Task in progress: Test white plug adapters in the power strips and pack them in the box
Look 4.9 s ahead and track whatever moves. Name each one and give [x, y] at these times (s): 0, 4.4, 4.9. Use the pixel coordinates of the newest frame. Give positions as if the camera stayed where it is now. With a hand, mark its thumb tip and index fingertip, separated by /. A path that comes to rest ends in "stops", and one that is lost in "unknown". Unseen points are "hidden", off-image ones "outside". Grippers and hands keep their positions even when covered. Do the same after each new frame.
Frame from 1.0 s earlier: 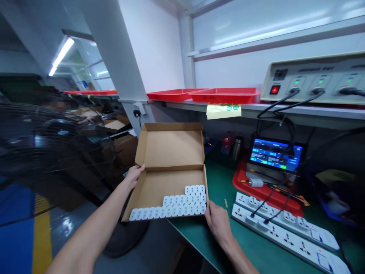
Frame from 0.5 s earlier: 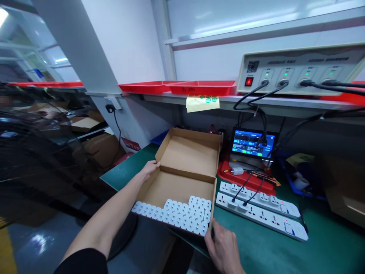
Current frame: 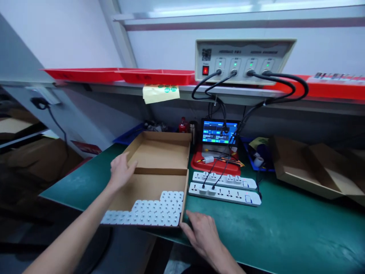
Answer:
black and orange utility knife: [230, 161] outside outside
right hand: [186, 221]/[188, 213] outside outside

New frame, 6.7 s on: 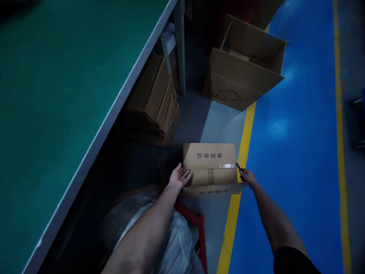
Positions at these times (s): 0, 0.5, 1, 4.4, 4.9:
large printed cardboard carton: [211, 171] [209, 173] hidden [207, 174] [208, 187]
black and orange utility knife: [240, 170] [210, 181] [3, 256] hidden hidden
left hand: [181, 164]/[183, 166] [188, 159]/[187, 162] outside [177, 198]/[176, 195] [174, 197]/[172, 194]

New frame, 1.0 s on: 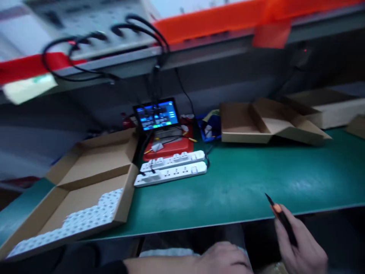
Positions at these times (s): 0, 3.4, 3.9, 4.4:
left hand: outside outside outside/[257, 271] [257, 265]/[252, 259]
right hand: [276, 225]/[280, 209] outside unknown

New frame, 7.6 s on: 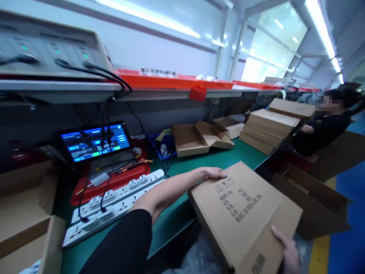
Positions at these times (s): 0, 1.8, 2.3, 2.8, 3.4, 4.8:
shallow cardboard box full of white adapters: [245, 213] [220, 177] [214, 178] stops
left hand: [230, 180]/[227, 182] [214, 146]/[213, 144] [136, 216]/[137, 198] outside [127, 262]/[138, 246] [116, 226]/[123, 216]

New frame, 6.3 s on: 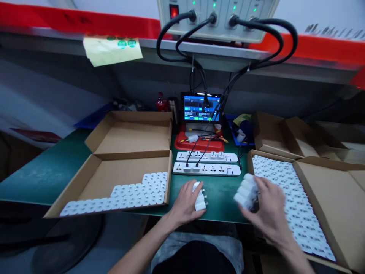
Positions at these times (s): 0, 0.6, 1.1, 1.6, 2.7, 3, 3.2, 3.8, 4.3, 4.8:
row of white plug adapters: [199, 197] [200, 194] [190, 168] [203, 189] [208, 200] [204, 198] [203, 199] [202, 195] [202, 192] [202, 192]
row of white plug adapters: [247, 192] [223, 200] [275, 173] [300, 187] [222, 200] [220, 199] [219, 198] [221, 195] stops
white plug adapter: hidden hidden hidden hidden hidden hidden hidden [215, 185] [216, 168] hidden
white plug adapter: hidden hidden hidden hidden hidden hidden hidden [227, 176] [223, 169] hidden
left hand: [203, 210]/[204, 183] [203, 207]/[203, 180] [197, 188]/[186, 150] [208, 206]/[206, 171] [212, 220]/[209, 177] [203, 213]/[212, 179] [203, 211]/[211, 183] [215, 190]/[216, 181] [209, 169]/[213, 167] [194, 166]/[194, 163]
right hand: [243, 202]/[252, 177] [219, 207]/[226, 184] [255, 192]/[266, 166] [245, 198]/[254, 172] [216, 219]/[225, 180] [219, 212]/[218, 183] [221, 207]/[214, 186] [230, 180]/[224, 173] [226, 170]/[221, 166] [211, 166]/[209, 163]

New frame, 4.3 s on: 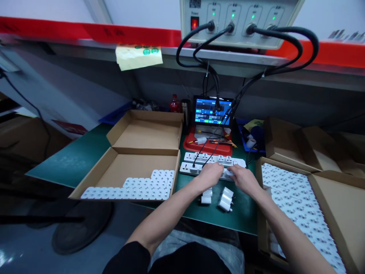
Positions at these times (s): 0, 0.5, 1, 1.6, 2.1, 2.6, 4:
white plug adapter: [193, 170] hidden hidden hidden hidden [194, 168] [147, 172]
black test cable: [194, 164] [195, 162] [195, 160] [221, 164] [224, 165] stops
black test cable: [204, 164] [204, 164] [211, 160] [234, 168] stops
left hand: [215, 172]/[220, 171] [201, 168]/[200, 164] [193, 166]/[194, 168] [222, 167]/[222, 170] [224, 170]/[221, 171] [193, 170]/[196, 166] [152, 165]/[149, 172]
right hand: [232, 175]/[228, 171] [217, 169]/[215, 166] [209, 164]/[210, 165] [232, 170]/[232, 173] [232, 171]/[233, 174] [207, 171]/[203, 167] [229, 191]/[226, 185]

